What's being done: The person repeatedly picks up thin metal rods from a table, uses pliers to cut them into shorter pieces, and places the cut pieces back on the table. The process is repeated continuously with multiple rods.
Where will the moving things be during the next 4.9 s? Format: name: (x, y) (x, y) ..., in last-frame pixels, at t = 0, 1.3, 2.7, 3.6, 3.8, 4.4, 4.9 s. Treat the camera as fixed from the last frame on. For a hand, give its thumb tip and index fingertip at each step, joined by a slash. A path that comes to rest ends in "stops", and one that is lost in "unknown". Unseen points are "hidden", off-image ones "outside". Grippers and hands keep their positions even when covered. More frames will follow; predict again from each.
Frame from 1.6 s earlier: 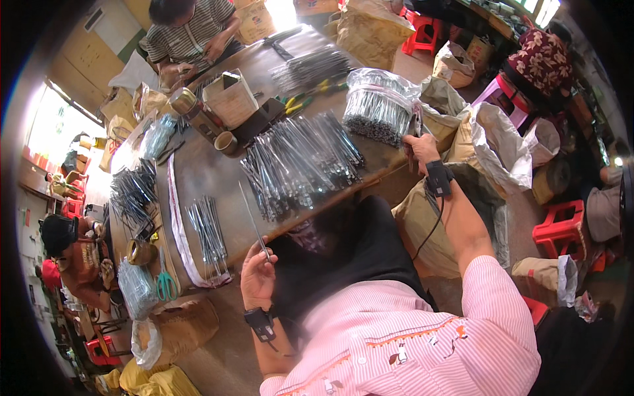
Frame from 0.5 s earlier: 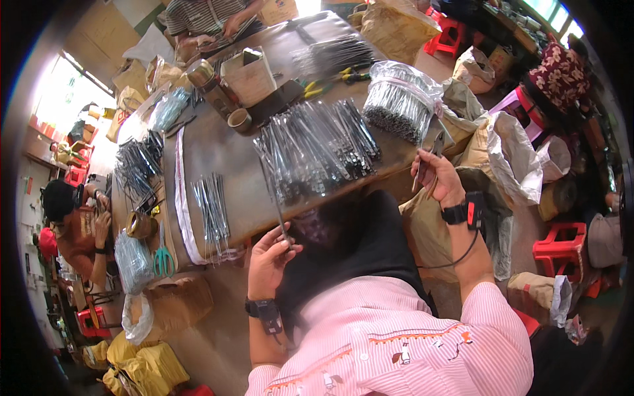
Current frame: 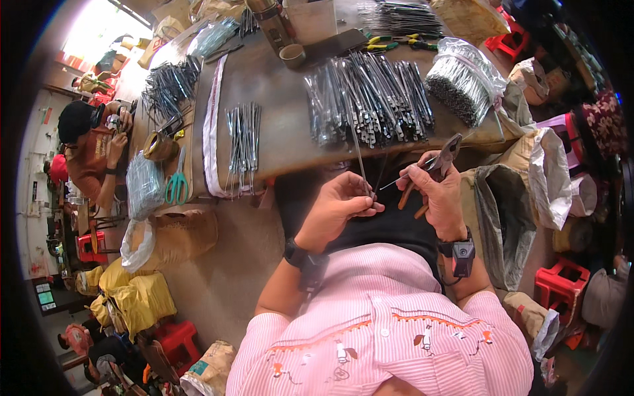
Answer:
orange-handled pliers: (436, 168) (419, 172) (406, 193) (400, 190) (402, 189) (408, 180) (409, 185)
flat metal strip: (360, 160) (373, 160) (413, 203) (411, 196) (413, 178) (262, 126) hidden
thin metal wire rod: (408, 174) (396, 178) (401, 164) (396, 165) (396, 163) (260, 132) hidden
left hand: (369, 198)/(366, 189) (377, 201)/(383, 194) (374, 191)/(379, 182) (375, 190)/(379, 186) (378, 191)/(373, 177) (261, 153)/(256, 152) (293, 137)/(283, 133)
right hand: (413, 167)/(418, 163) (397, 174)/(395, 168) (410, 221)/(395, 187) (413, 209)/(408, 200) (413, 206)/(409, 197) (412, 204)/(402, 192) (412, 211)/(399, 198)

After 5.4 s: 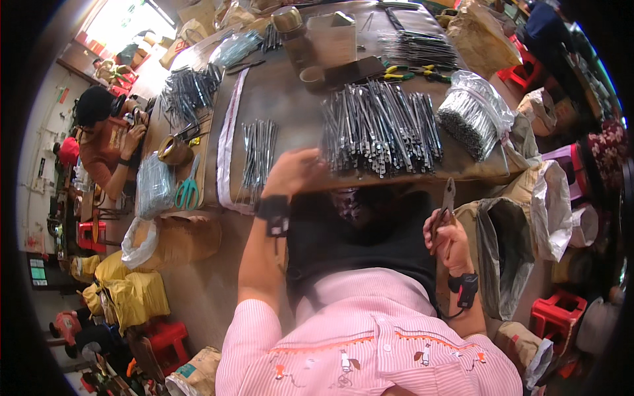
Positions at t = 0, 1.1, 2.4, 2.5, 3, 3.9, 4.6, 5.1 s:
orange-handled pliers: (444, 209) (496, 162) (428, 197) (426, 200) (446, 192) (419, 201) (432, 219) (410, 224)
flat metal strip: (324, 134) (318, 169) (363, 184) (357, 187) (356, 190) (369, 211) (419, 239) (421, 242)
thin metal wire rod: hidden hidden (421, 189) (421, 194) (403, 202) (401, 211) (410, 199) (413, 197)
left hand: (317, 154)/(317, 153) (313, 199)/(316, 192) (374, 226)/(372, 217) (375, 227)/(371, 216) (373, 233)/(372, 219) (382, 217)/(384, 221) (387, 221)/(392, 214) (386, 219)/(392, 210)
right hand: (442, 228)/(434, 217) (482, 156)/(487, 155) (411, 195)/(413, 191) (402, 204)/(405, 200) (423, 186)/(428, 177) (400, 207)/(402, 203) (432, 227)/(417, 220) (417, 253)/(405, 225)

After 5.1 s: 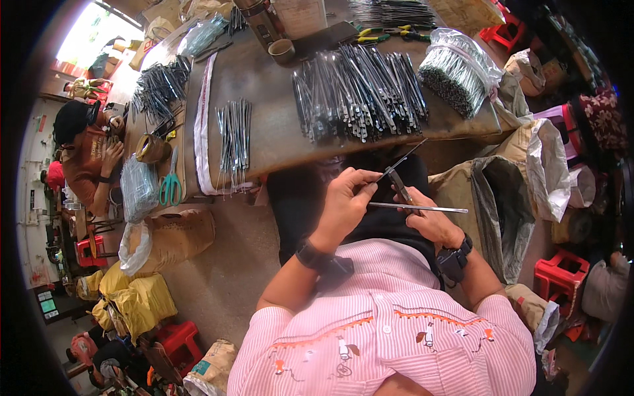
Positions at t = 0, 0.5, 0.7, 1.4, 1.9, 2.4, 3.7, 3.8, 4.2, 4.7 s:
orange-handled pliers: (401, 189) (401, 190) (398, 185) (402, 177) (406, 179) (468, 148) (481, 115) (485, 114) (481, 134) (462, 147)
flat metal strip: (414, 207) (417, 199) (387, 165) (241, 130) hidden hidden hidden hidden hidden hidden
thin metal wire rod: (401, 160) (398, 160) (389, 159) (238, 134) hidden hidden hidden hidden hidden hidden
flat metal strip: hidden hidden hidden hidden (297, 108) (291, 105) (293, 134) (302, 149) (321, 157) (348, 165)
thin metal wire rod: hidden hidden hidden hidden hidden hidden hidden hidden (471, 126) (441, 152)
left hand: (373, 186)/(379, 176) (377, 188)/(380, 182) (370, 189)/(365, 176) (242, 150)/(234, 149) (295, 129)/(289, 128) (291, 130)/(290, 132) (291, 182)/(293, 168) (297, 184)/(299, 169) (323, 198)/(320, 188) (355, 198)/(352, 188)
right hand: (411, 219)/(396, 190) (413, 208)/(409, 201) (407, 205)/(401, 198) (406, 203)/(392, 190) (410, 208)/(396, 195) (474, 148)/(461, 138) (488, 106)/(484, 106) (488, 106)/(486, 108) (470, 129)/(470, 130) (450, 147)/(448, 141)

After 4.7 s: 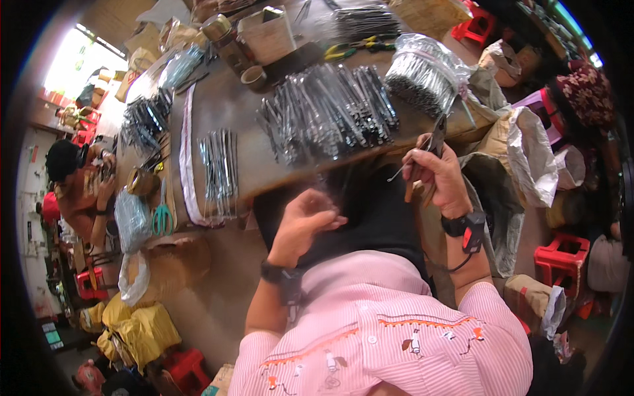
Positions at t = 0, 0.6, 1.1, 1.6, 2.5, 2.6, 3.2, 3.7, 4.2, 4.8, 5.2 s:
orange-handled pliers: (432, 150) (381, 184) (389, 176) (378, 177) (398, 193) (400, 195) (377, 200) (375, 200) (376, 197) (364, 190) (378, 184)
flat metal strip: (322, 183) (320, 174) (344, 180) (339, 188) (352, 191) (366, 190) (385, 208) (387, 203) (364, 193) (349, 178) (229, 158)
thin metal wire rod: (411, 158) (378, 174) (367, 187) (361, 191) (362, 182) (366, 175) (372, 174) (372, 172) (363, 178) (347, 176) (227, 162)
left hand: (332, 213)/(329, 204) (345, 210)/(342, 202) (354, 227)/(354, 214) (336, 196)/(345, 212) (349, 201)/(349, 197) (348, 201)/(350, 196) (349, 200)/(353, 192) (350, 201)/(353, 197) (354, 205)/(347, 192) (328, 210)/(320, 196) (241, 180)/(234, 179)
right hand: (419, 152)/(418, 147) (359, 194)/(361, 187) (372, 179)/(368, 169) (361, 187)/(362, 179) (398, 173)/(386, 175) (405, 181)/(392, 182) (388, 226)/(375, 208) (389, 219)/(384, 208) (389, 216)/(386, 209) (377, 209)/(372, 204) (386, 205)/(374, 197)

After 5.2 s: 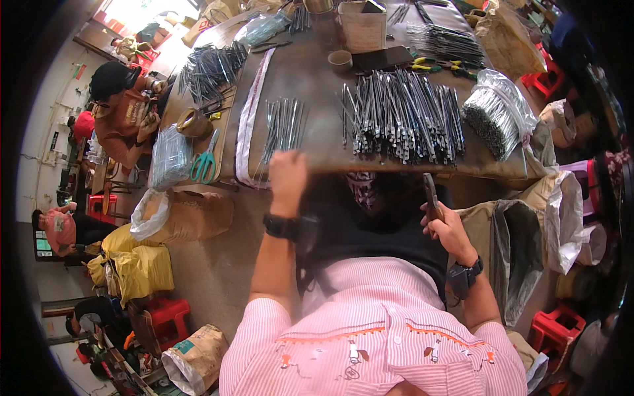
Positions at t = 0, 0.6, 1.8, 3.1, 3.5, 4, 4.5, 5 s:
orange-handled pliers: (431, 200) (433, 200) (517, 175) (514, 173) (494, 186) (459, 194) (462, 185) (442, 193)
flat metal strip: hidden (344, 120) (328, 153) (350, 160) (384, 174) (392, 174) (385, 178) (412, 178)
thin metal wire rod: hidden hidden hidden (511, 164) (480, 179) (449, 186) (424, 192) (417, 204)
left hand: (303, 154)/(295, 151) (337, 142)/(329, 136) (320, 178)/(324, 171) (338, 188)/(341, 177) (374, 207)/(376, 194) (401, 211)/(398, 201) (396, 218)/(396, 204) (408, 217)/(411, 213)
right hand: (433, 222)/(423, 211) (434, 222)/(423, 210) (505, 166)/(506, 166) (516, 158)/(513, 159) (481, 180)/(481, 174) (436, 193)/(440, 189) (443, 180)/(445, 173) (425, 194)/(426, 188)

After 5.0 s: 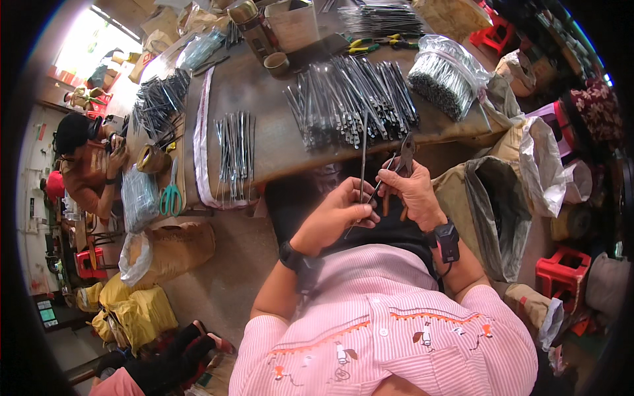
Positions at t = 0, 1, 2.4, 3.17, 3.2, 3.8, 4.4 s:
orange-handled pliers: (402, 168) (405, 187) (397, 172) (406, 172) (407, 171) (463, 158) (475, 118)
flat metal strip: (364, 160) (406, 199) (245, 135) hidden hidden hidden hidden
thin metal wire rod: (378, 185) (394, 161) (242, 140) hidden hidden hidden hidden
flat metal strip: hidden hidden hidden (295, 109) (295, 109) (282, 136) (292, 135)
left hand: (370, 201)/(374, 196) (370, 185)/(375, 178) (245, 161)/(240, 160) (308, 125)/(301, 127) (311, 124)/(304, 126) (274, 165)/(277, 159) (289, 170)/(292, 161)
right hand: (384, 173)/(384, 167) (408, 218)/(391, 196) (402, 198)/(388, 184) (407, 196)/(392, 186) (408, 196)/(393, 186) (467, 158)/(455, 152) (460, 113)/(464, 114)

